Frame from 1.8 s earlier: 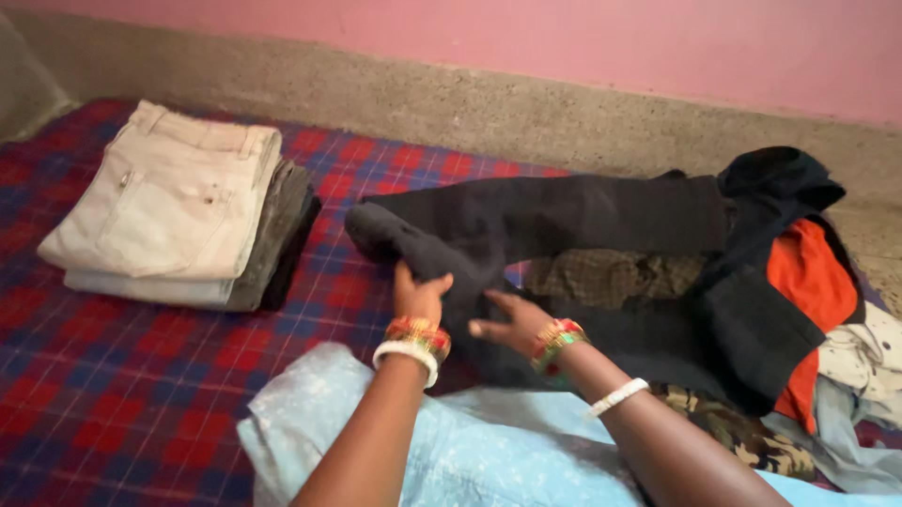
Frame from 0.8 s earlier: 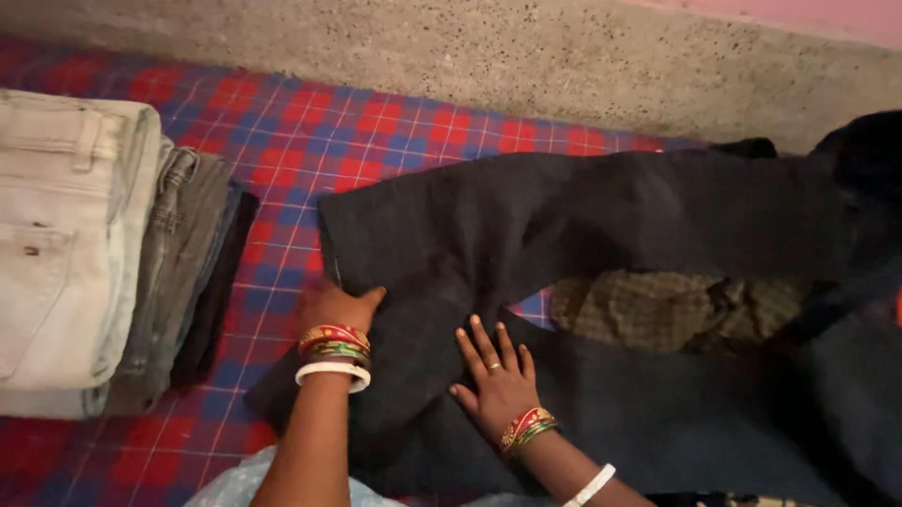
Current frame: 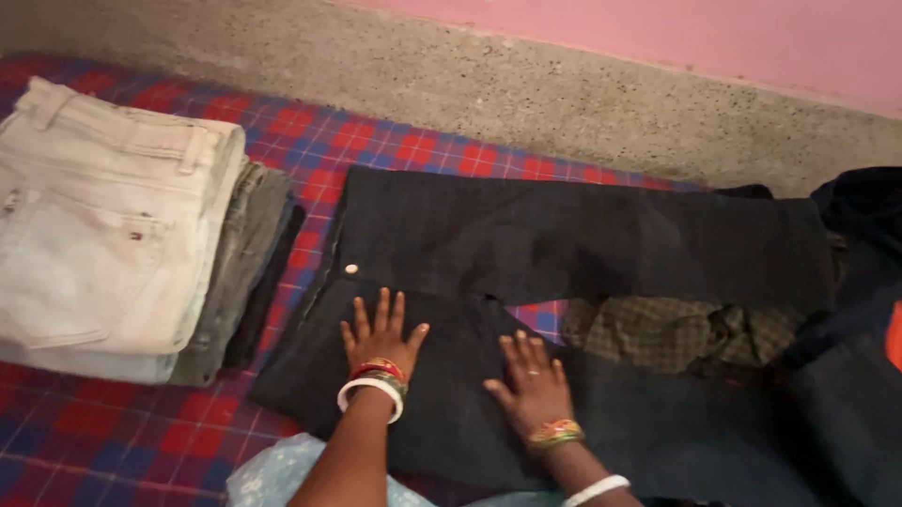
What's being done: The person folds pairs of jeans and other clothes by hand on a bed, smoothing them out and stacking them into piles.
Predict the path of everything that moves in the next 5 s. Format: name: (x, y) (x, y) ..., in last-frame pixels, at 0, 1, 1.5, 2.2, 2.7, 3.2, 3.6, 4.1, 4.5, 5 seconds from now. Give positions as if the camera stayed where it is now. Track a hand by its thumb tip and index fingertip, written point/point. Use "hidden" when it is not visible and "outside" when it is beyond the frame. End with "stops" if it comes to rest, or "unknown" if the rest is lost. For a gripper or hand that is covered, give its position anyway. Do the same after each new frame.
black trousers: (514, 282) (514, 294) (522, 284) (540, 306) (519, 319) (539, 312) (538, 314) (547, 302) (561, 327) (557, 313)
left hand: (426, 324)/(397, 288) (391, 316)/(368, 285) (469, 319)/(459, 270) (439, 326)/(442, 292) (446, 333)/(452, 311) (462, 328)/(453, 281) (465, 326)/(447, 283) (437, 397)/(427, 334) (378, 366)/(378, 311) (347, 464)/(343, 409)
right hand: (491, 385)/(507, 337) (487, 386)/(493, 342) (631, 306)/(626, 275) (735, 346)/(724, 301) (569, 313)/(579, 282) (453, 328)/(462, 287) (556, 330)/(581, 295) (493, 382)/(496, 355) (504, 372)/(507, 337) (447, 313)/(436, 278)

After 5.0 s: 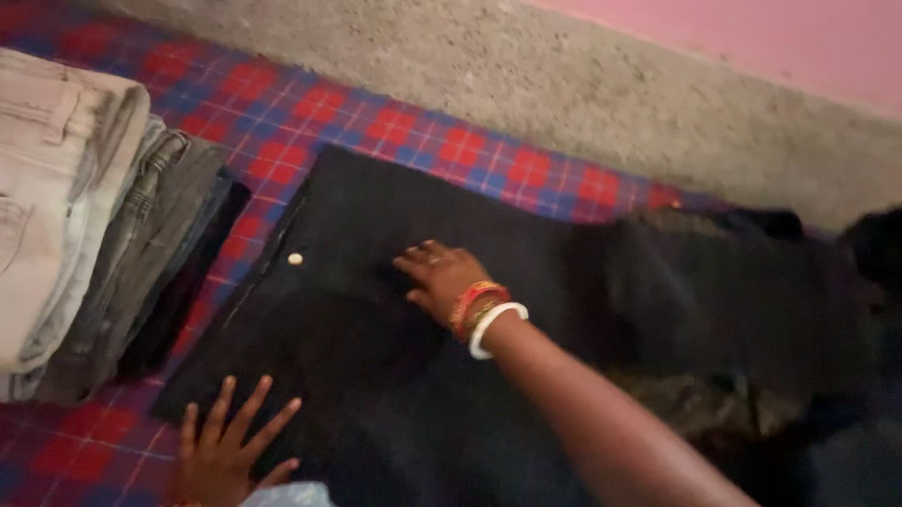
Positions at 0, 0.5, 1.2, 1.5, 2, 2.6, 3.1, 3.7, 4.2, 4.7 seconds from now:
black trousers: (528, 296) (544, 228) (541, 312) (516, 287) (516, 284) (515, 308) (515, 295) (537, 305) (494, 317) (482, 305)
left hand: (300, 454)/(293, 399) (355, 308)/(377, 256) (387, 417)/(353, 352) (393, 388)/(362, 340) (294, 352)/(212, 345) (330, 352)/(291, 311) (405, 359)/(372, 320) (434, 399)/(401, 323) (410, 349)/(373, 310) (405, 356)/(370, 311)
right hand: (410, 295)/(399, 257) (484, 302)/(480, 255) (464, 357)/(455, 309) (432, 398)/(426, 350) (500, 344)/(506, 304) (417, 424)/(417, 363) (511, 352)/(531, 319) (461, 328)/(465, 292) (513, 302)/(537, 270) (501, 311)/(524, 265)

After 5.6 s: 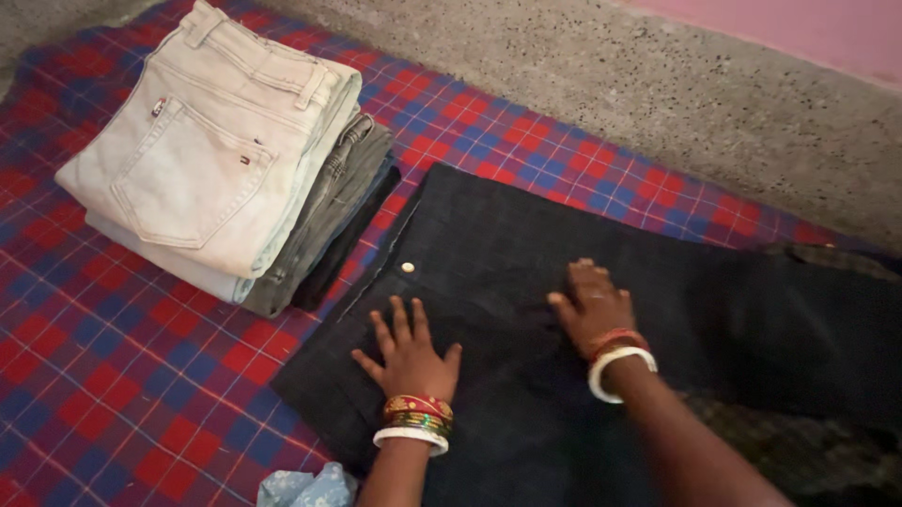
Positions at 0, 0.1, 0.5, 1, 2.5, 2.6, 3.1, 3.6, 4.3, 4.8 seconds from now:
black trousers: (564, 352) (568, 351) (588, 348) (572, 362) (742, 458) (737, 422) (703, 464) (707, 463) (773, 492) (625, 476)
left hand: (458, 348)/(413, 300) (441, 335)/(383, 294) (390, 331)/(328, 301) (463, 358)/(470, 317) (494, 384)/(496, 380) (505, 392)/(508, 383) (490, 400)/(488, 391) (478, 397)/(479, 384) (589, 500)/(586, 468) (343, 385)/(307, 334)
right hand: (553, 297)/(576, 262) (609, 306)/(640, 272) (644, 324)/(670, 291) (561, 291)/(588, 215) (592, 474)/(583, 413) (597, 462)/(593, 406) outside/(546, 455) outside/(560, 452) outside/(611, 451) (665, 445)/(693, 403)

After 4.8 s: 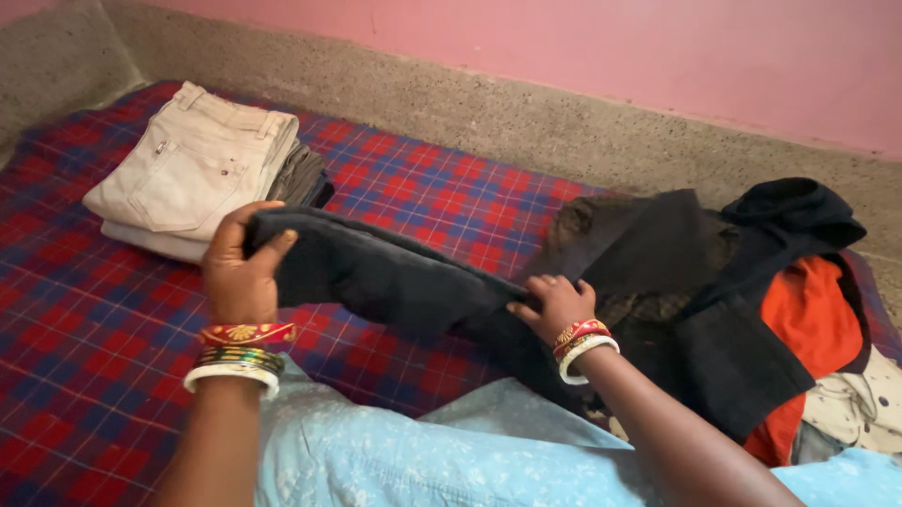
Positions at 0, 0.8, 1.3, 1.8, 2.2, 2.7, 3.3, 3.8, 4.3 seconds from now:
black trousers: (465, 303) (435, 289) (476, 341) (457, 319) (370, 291) (445, 306) (419, 291) (417, 288) (427, 303)
left hand: (298, 232)/(280, 204) (226, 168)/(197, 149) (469, 308)/(440, 302) (385, 263)/(358, 261) (477, 288)/(468, 247) (451, 283)/(435, 279) (412, 266)/(396, 262) (398, 262)/(381, 260) (421, 285)/(405, 277)
right hand: (511, 312)/(527, 288) (497, 298)/(513, 283) (475, 323)/(486, 282) (544, 310)/(541, 289) (486, 288)/(485, 269) (543, 286)/(549, 260) (551, 340)/(545, 312) (586, 278)/(594, 263) (627, 293)/(623, 277)

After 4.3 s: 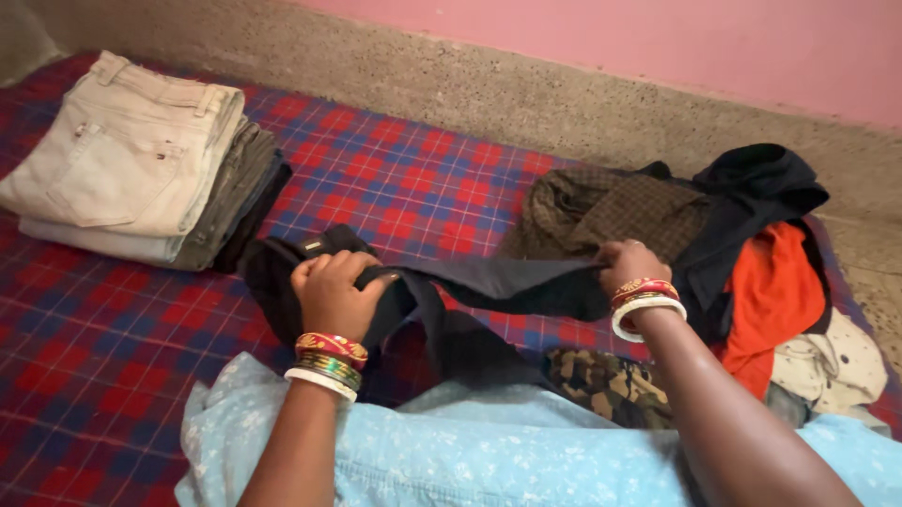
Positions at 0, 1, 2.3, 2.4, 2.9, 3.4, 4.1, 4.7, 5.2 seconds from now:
black trousers: (402, 293) (438, 321) (429, 326) (432, 339) (354, 304) (442, 327) (449, 327) (427, 328) (423, 306)
left hand: (395, 276)/(377, 268) (433, 311)/(431, 280) (433, 296)/(433, 291) (445, 303)/(446, 300) (446, 313)/(449, 298) (436, 300)/(437, 288) (453, 301)/(461, 286) (427, 273)/(420, 260) (413, 273)/(413, 256)
right hand: (605, 271)/(600, 255) (668, 212)/(667, 198) (471, 306)/(469, 290) (476, 307)/(480, 274) (520, 269)/(504, 256) (546, 240)/(563, 247) (480, 298)/(474, 294) (462, 295)/(451, 290) (504, 280)/(509, 260)

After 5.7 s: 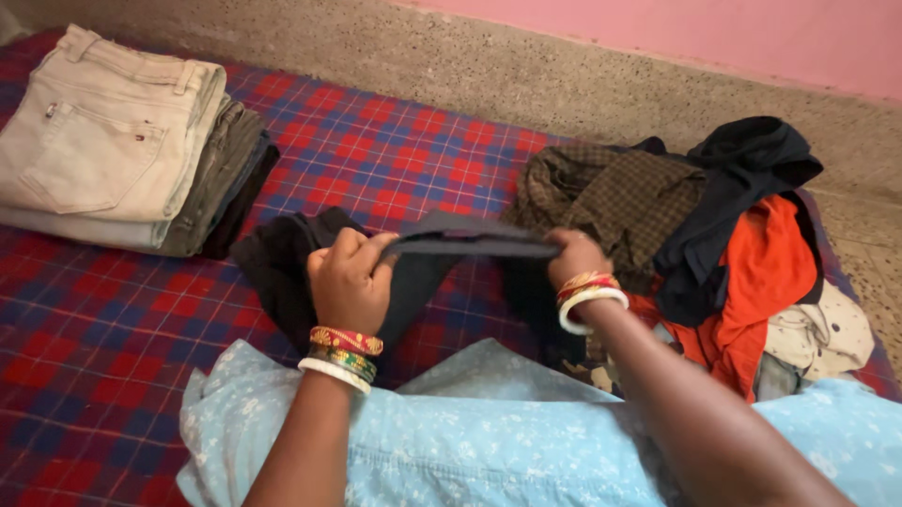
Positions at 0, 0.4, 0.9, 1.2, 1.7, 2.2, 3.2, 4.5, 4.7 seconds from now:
black trousers: (409, 282) (364, 287) (344, 290) (373, 291) (370, 294) (372, 295) (376, 296) (533, 278) (478, 306)
left hand: (394, 256)/(395, 238) (479, 304)/(457, 226) (424, 291)/(436, 270) (497, 290)/(485, 242) (439, 263)/(444, 261) (463, 270)/(467, 260) (465, 277)/(474, 258) (540, 243)/(526, 237) (583, 298)/(568, 288)
right hand: (559, 260)/(543, 239) (498, 265)/(489, 248) (564, 263)/(555, 244) (529, 271)/(510, 260) (500, 260)/(498, 242) (492, 265)/(482, 226) (500, 280)/(484, 248) (791, 158)/(814, 149) (845, 194)/(873, 187)

